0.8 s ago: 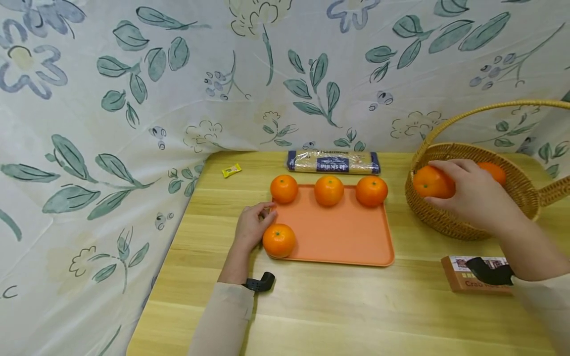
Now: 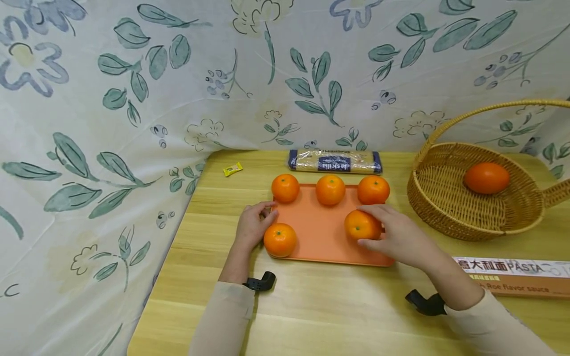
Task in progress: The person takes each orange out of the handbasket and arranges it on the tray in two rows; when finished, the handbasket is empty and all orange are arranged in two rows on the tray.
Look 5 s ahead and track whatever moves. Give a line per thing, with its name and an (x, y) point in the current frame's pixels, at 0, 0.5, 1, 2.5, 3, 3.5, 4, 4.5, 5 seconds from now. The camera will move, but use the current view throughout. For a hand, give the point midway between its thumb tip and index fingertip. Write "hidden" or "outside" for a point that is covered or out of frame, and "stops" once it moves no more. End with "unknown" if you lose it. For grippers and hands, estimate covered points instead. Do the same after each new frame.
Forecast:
orange: (363, 226) (332, 234) (330, 241) stops
right hand: (365, 226) (336, 232) (334, 238) (388, 225) (458, 204) (493, 186) (491, 181) stops

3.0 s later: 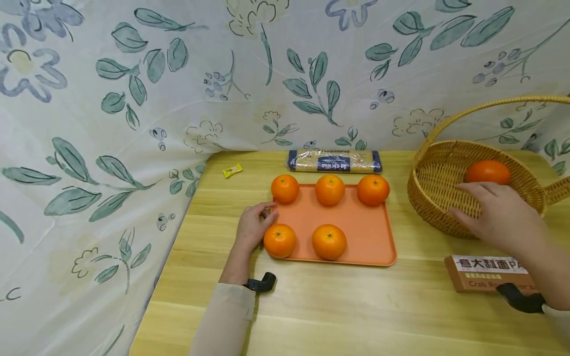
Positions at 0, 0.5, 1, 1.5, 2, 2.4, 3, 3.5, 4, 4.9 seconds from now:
orange: (488, 175) (488, 175) (484, 176) (483, 176) (482, 176) (478, 177) (472, 184) (439, 200) (400, 218) (378, 236)
right hand: (458, 202) (494, 184) (492, 179) (491, 179) (492, 178) (487, 179) (479, 187) (448, 203) (408, 221) (383, 237)

